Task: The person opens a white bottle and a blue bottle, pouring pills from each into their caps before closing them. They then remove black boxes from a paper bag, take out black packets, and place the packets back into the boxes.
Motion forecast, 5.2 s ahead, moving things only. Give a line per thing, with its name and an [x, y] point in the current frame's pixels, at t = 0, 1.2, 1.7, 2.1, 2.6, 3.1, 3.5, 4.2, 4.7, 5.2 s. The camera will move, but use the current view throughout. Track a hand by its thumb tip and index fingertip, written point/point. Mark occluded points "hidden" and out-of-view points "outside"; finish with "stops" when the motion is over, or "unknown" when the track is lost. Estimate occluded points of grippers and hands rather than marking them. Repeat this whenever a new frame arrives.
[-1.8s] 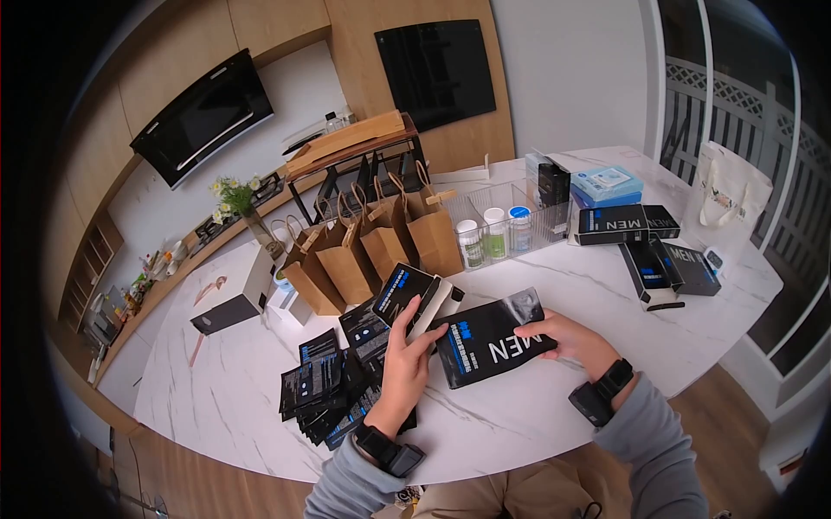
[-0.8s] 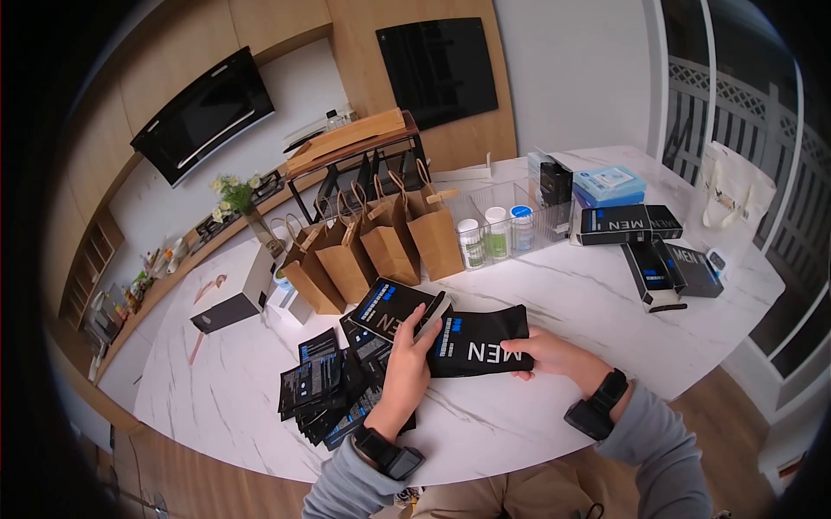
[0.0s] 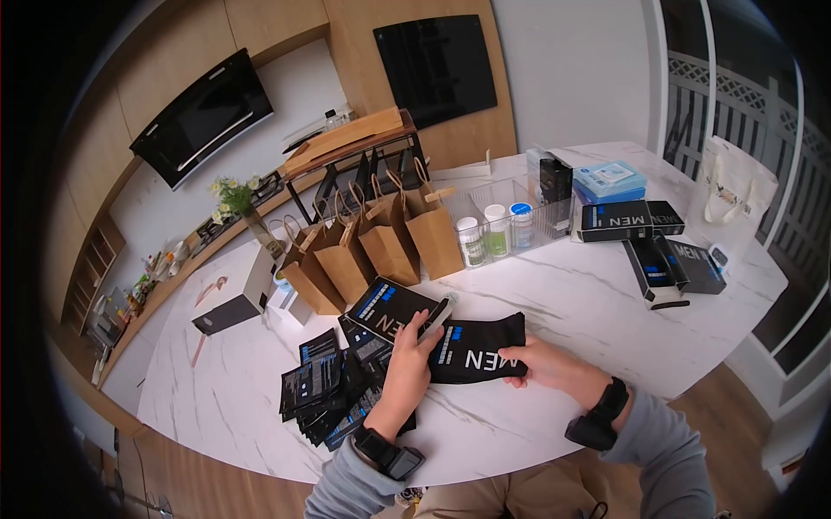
black MEN box: [397, 313] [396, 314] [398, 313] [392, 307] [391, 306] [390, 301] [394, 299] [389, 308] [431, 321] [444, 323]
stack of black MEN packets: [476, 349] [481, 336] [485, 328] [481, 325] [480, 325] [478, 327] [476, 331] [473, 335] [491, 338] [506, 337]
left hand: [419, 359]/[441, 328] [422, 359]/[441, 323] [434, 361]/[443, 316] [422, 354]/[428, 305] [418, 352]/[418, 303] [415, 340]/[398, 300] [413, 346]/[409, 303] [418, 338]/[403, 304] [469, 371]/[472, 328] [397, 327]/[384, 307]
right hand: [500, 352]/[494, 350] [504, 339]/[501, 339] [510, 331]/[510, 334] [508, 328]/[504, 333] [505, 332]/[500, 340] [500, 337]/[495, 346] [497, 343]/[493, 350] [498, 347]/[489, 353] [498, 340]/[487, 350] [519, 339]/[506, 328]

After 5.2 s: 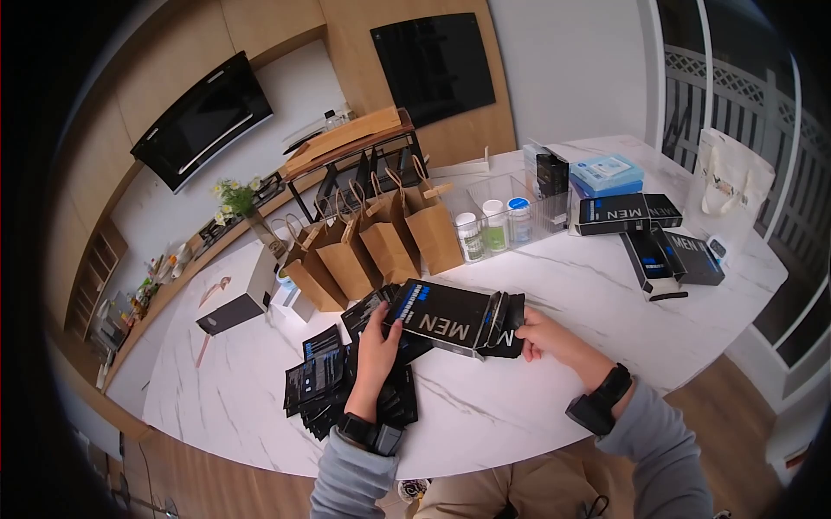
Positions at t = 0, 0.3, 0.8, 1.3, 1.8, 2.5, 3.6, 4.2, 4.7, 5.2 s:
black MEN box: [444, 317] [471, 312] [445, 306] [487, 322] [482, 365] [486, 379] [493, 342] [490, 306] [474, 304] [494, 329]
left hand: [398, 321]/[386, 302] [435, 341]/[424, 305] [422, 332]/[412, 307] [461, 356]/[456, 336] [449, 339]/[446, 316] [436, 330]/[431, 318] [452, 339]/[439, 309] [454, 350]/[442, 314] [418, 325]/[420, 311] [431, 327]/[444, 318]
right hand: [517, 331]/[505, 320] [514, 327]/[504, 326] [532, 293]/[513, 286] [521, 296]/[506, 280] [506, 314]/[502, 294] [506, 316]/[501, 305] [528, 293]/[524, 290] [546, 282]/[547, 280] [531, 304]/[527, 273] [530, 305]/[518, 295]

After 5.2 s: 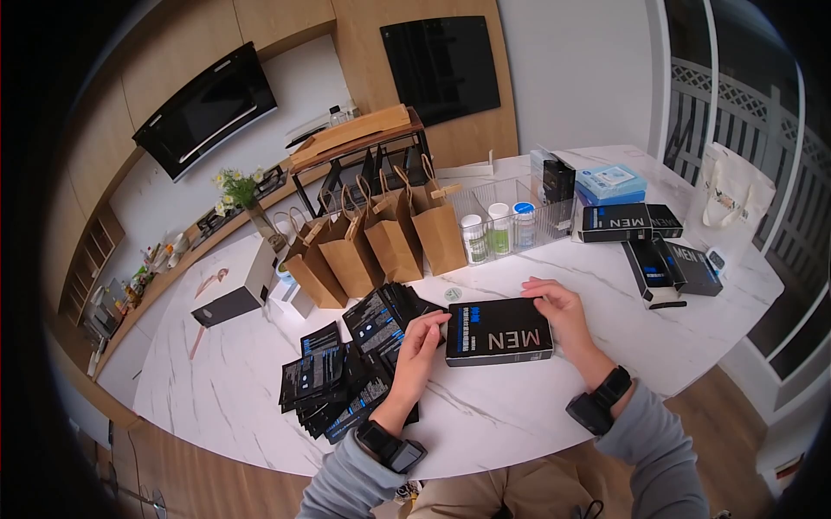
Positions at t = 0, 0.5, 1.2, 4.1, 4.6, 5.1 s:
black MEN box: [499, 331] [508, 316] [609, 274] stops
bunch of black MEN packets: [377, 320] [377, 320] [377, 320] [377, 320] [376, 319] [398, 292]
left hand: [435, 327]/[448, 319] [443, 333]/[447, 316] [417, 358]/[414, 315] [414, 348]/[422, 338] [390, 344]/[391, 308] [364, 332]/[368, 292]
right hand: [534, 309]/[524, 298] [513, 345]/[494, 328] [542, 305]/[529, 298] unknown

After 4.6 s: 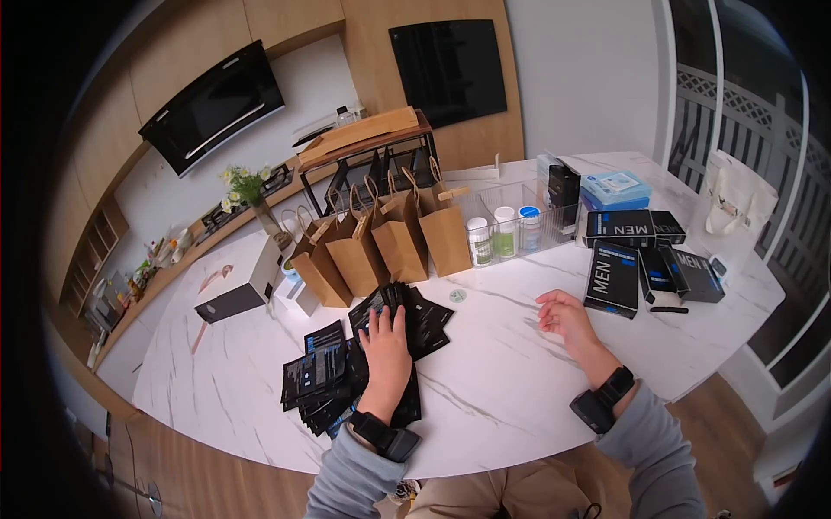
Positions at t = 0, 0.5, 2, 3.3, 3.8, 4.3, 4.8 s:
bunch of black MEN packets: [382, 318] [405, 292] [460, 316] [469, 316] [461, 322] [463, 316] [451, 317]
small bunch of black MEN packets: hidden [410, 288] [472, 315] [502, 305] [492, 315] [515, 301] [520, 302]
left hand: [394, 343]/[396, 308] [370, 331]/[375, 291] [445, 337]/[445, 323] [463, 342]/[457, 314] [455, 341]/[447, 345] [455, 335]/[440, 328] [458, 340]/[430, 297]
right hand: [549, 309]/[538, 302] [548, 308]/[537, 303] [481, 338]/[475, 323] [511, 306]/[507, 299] [503, 316]/[497, 306] [522, 301]/[518, 294] [525, 299]/[522, 292]

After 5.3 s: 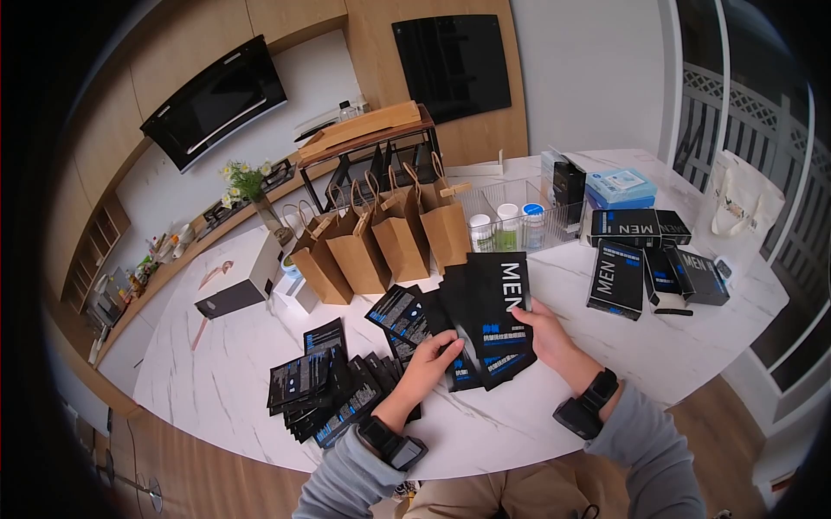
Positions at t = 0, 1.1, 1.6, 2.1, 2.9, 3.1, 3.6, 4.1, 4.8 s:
bunch of black MEN packets: [454, 331] [435, 323] [425, 315] [432, 315] [423, 309] [418, 309] [438, 326] [448, 326] [444, 326]
left hand: [462, 343]/[465, 342] [448, 333]/[437, 341] [434, 324]/[429, 330] [438, 327]/[431, 320] [430, 327]/[440, 311] [442, 327]/[438, 309] [448, 332]/[437, 335] [452, 336]/[455, 322] [455, 336]/[452, 337]
right hand: [514, 307]/[508, 296] [507, 314]/[500, 307] [504, 320]/[496, 312] [514, 308]/[509, 301] [510, 311]/[504, 300] [509, 311]/[503, 301] [510, 309]/[505, 299] [520, 302]/[515, 291] [516, 307]/[511, 296]

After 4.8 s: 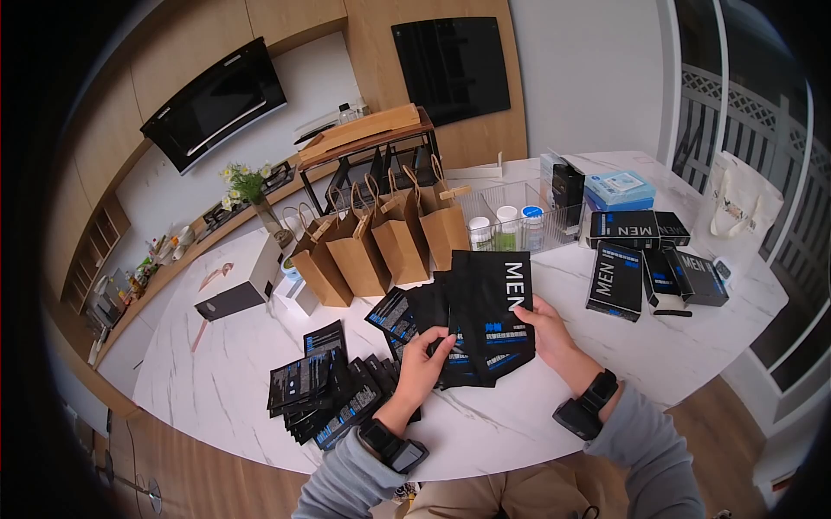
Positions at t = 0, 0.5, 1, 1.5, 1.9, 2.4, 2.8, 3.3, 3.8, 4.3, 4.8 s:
bunch of black MEN packets: [444, 328] [378, 260] [457, 288] [470, 305] [473, 313] [484, 309] [498, 316] [523, 288] [519, 287] [516, 284] [537, 290]
small bunch of black MEN packets: [495, 314] [505, 305] [453, 344] stops
left hand: [454, 338]/[452, 339] [375, 309]/[376, 308] [436, 330]/[436, 321] [450, 338]/[394, 294] [463, 348]/[453, 322] [470, 361]/[476, 343] [469, 356]/[481, 356] [469, 354]/[482, 350] [472, 356]/[484, 353] [466, 349]/[477, 343] [440, 338]/[435, 318]
right hand: [515, 309]/[510, 298] [525, 313]/[523, 290] [521, 295]/[501, 287] [500, 325]/[495, 305] [489, 342]/[485, 319] [507, 316]/[491, 303] [510, 315]/[495, 304] [521, 314]/[512, 317] [522, 312]/[513, 315] [533, 297]/[521, 293] [560, 286]/[568, 276]

